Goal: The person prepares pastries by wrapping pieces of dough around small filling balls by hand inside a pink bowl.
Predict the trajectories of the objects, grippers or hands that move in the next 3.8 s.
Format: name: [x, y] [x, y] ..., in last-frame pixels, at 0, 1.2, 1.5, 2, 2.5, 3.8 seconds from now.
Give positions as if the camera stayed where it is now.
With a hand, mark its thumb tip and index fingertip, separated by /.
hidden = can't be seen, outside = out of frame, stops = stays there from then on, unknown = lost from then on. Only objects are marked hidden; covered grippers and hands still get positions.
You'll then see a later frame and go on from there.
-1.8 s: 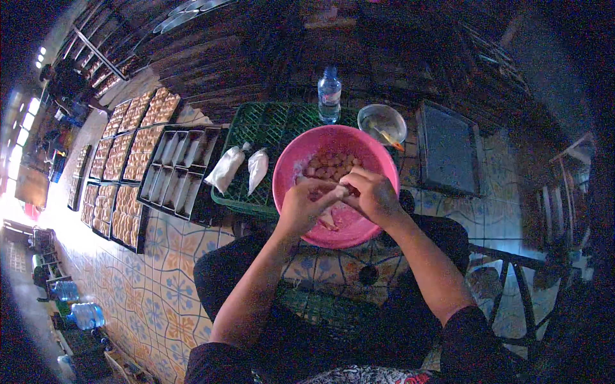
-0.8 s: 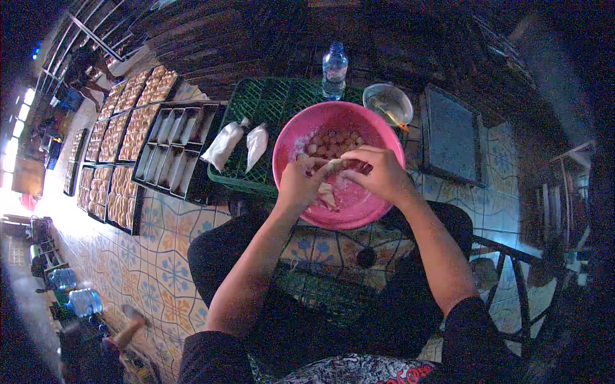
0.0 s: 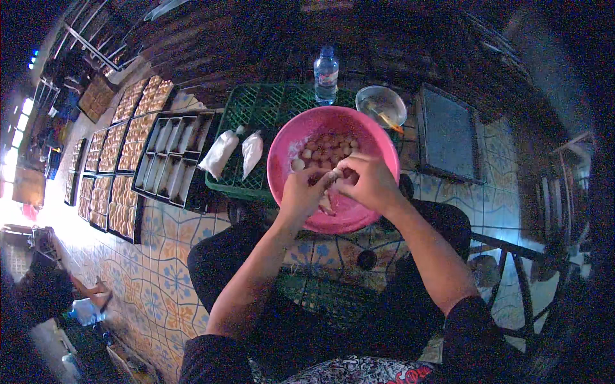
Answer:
left hand: [336, 172]/[334, 171] [320, 163]/[328, 164] [325, 164]/[326, 164] [323, 162]/[328, 167] [322, 164]/[327, 165] [326, 162]/[323, 156]
right hand: [339, 180]/[343, 169] [332, 182]/[336, 163] [335, 182]/[340, 169] [334, 171]/[335, 162] [340, 164]/[336, 158] [344, 159]/[340, 154]

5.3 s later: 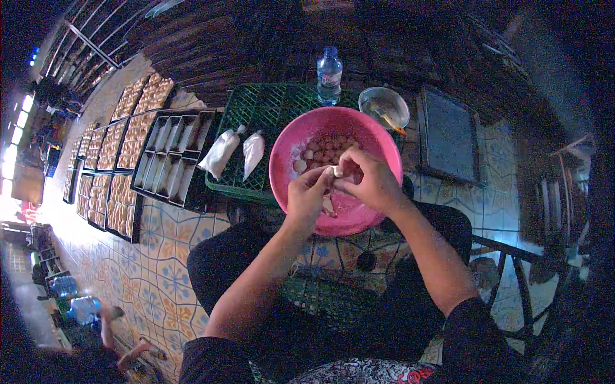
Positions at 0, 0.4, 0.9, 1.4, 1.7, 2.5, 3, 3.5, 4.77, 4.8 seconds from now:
small piece of pale dough: [337, 172] [337, 171] [329, 169] [332, 168] [337, 169] [339, 166] [333, 157] [337, 162] stops
right hand: [339, 178]/[344, 167] [342, 179]/[342, 162] [337, 174]/[334, 165] [339, 166]/[331, 164] [341, 166]/[336, 162] [341, 163]/[339, 161] [343, 162]/[339, 147] [342, 161]/[340, 157] [344, 160]/[342, 150] [344, 159]/[342, 149]

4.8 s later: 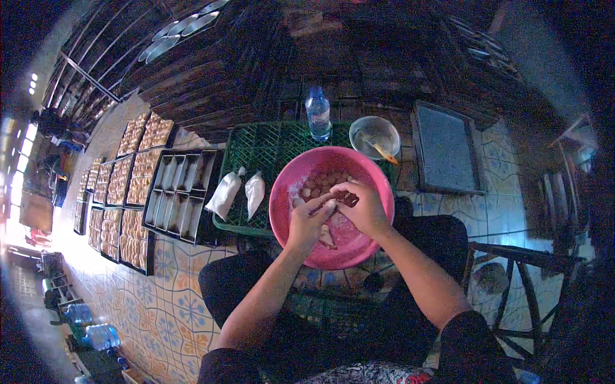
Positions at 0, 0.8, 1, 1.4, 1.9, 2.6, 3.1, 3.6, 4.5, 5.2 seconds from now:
small piece of pale dough: [332, 203] [327, 198] [321, 197] [328, 193] [330, 200] [327, 196] [325, 201] [329, 197] [328, 206] [329, 196]
left hand: [329, 200]/[331, 195] [324, 196]/[325, 189] [322, 197]/[323, 192] [319, 196]/[321, 193] [326, 204]/[327, 202] [317, 192]/[322, 192] [326, 197]/[325, 196] [319, 193]/[322, 194] [328, 204]/[327, 204] [320, 200]/[316, 193]
right hand: [335, 199]/[333, 189] [335, 194]/[332, 181] [332, 199]/[329, 186] [338, 190]/[339, 185] [335, 201]/[333, 192] [334, 197]/[330, 198] [331, 208]/[331, 197] [335, 197]/[329, 192] [330, 208]/[331, 201] [339, 190]/[335, 184]

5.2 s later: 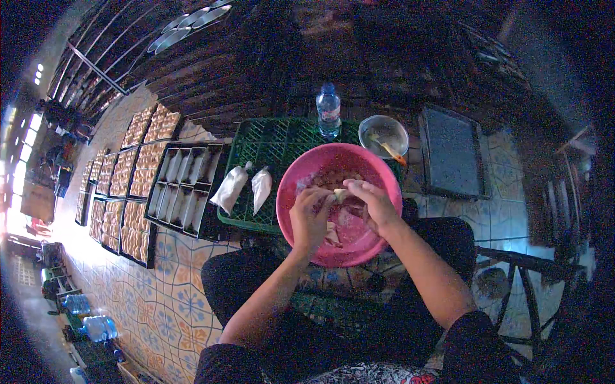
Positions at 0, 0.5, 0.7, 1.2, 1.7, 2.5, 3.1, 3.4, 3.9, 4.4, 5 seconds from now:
left hand: [331, 196]/[327, 189] [342, 202]/[335, 197] [341, 202]/[337, 198] [334, 200]/[332, 196] [330, 193]/[331, 192] [335, 197]/[336, 194] [331, 195]/[332, 192] [336, 198]/[337, 196] [337, 199]/[334, 193] [340, 197]/[336, 195] [327, 195]/[327, 193]
right hand: [349, 187]/[346, 181] [347, 195]/[346, 192] [346, 193]/[349, 192] [346, 204]/[342, 193] [339, 206]/[339, 195] [347, 204]/[341, 188] [345, 198]/[339, 189] [345, 201]/[344, 193] [346, 202]/[344, 196] [348, 204]/[345, 191] [341, 201]/[342, 199]

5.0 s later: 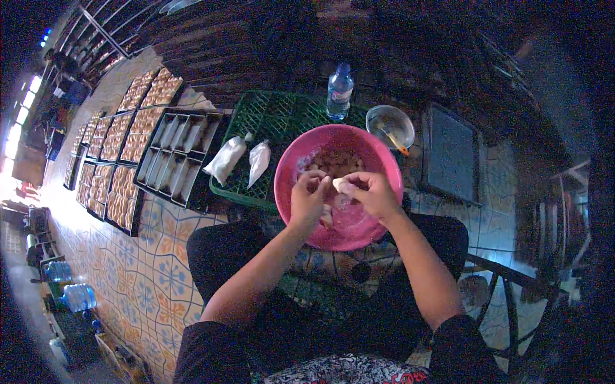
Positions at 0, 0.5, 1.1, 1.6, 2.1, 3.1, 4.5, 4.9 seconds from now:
small piece of pale dough: [339, 184] [348, 179] [344, 176] [343, 178] [343, 182] [338, 211] [359, 169] [336, 172]
left hand: [327, 176]/[327, 174] [340, 188]/[342, 172] [340, 183]/[339, 175] [334, 177]/[331, 171] [335, 176]/[334, 173] [342, 210]/[352, 186] [322, 202]/[319, 187] [326, 203]/[324, 200]
right hand: [342, 184]/[342, 182] [351, 177]/[345, 176] [357, 170]/[346, 170] [351, 175]/[340, 174] [345, 181]/[348, 171] [347, 216]/[347, 208] [357, 170]/[350, 162] [334, 171]/[336, 162]

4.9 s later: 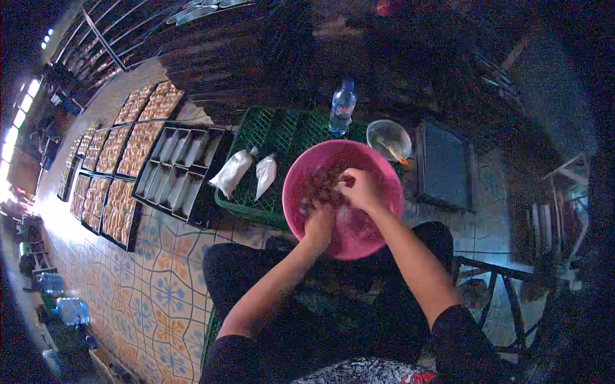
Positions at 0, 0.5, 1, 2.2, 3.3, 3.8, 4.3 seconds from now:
small piece of pale dough: [342, 184] [348, 177] [352, 209] [352, 211] [377, 193] [350, 215] [349, 203]
larger ragged lump of dough: [336, 223] [334, 216] [342, 208] [347, 217] hidden [345, 242] [345, 242]
left hand: [331, 216]/[329, 212] [325, 223]/[323, 212] [342, 212]/[341, 196] [346, 216]/[345, 208] [338, 234]/[335, 230] [345, 212]/[343, 212] [341, 204]/[343, 199]
right hand: [340, 184]/[342, 175] [343, 175]/[343, 165] [349, 221]/[350, 201] [362, 213]/[353, 207] [379, 197]/[376, 189] [346, 220]/[352, 207] [357, 199]/[355, 196]

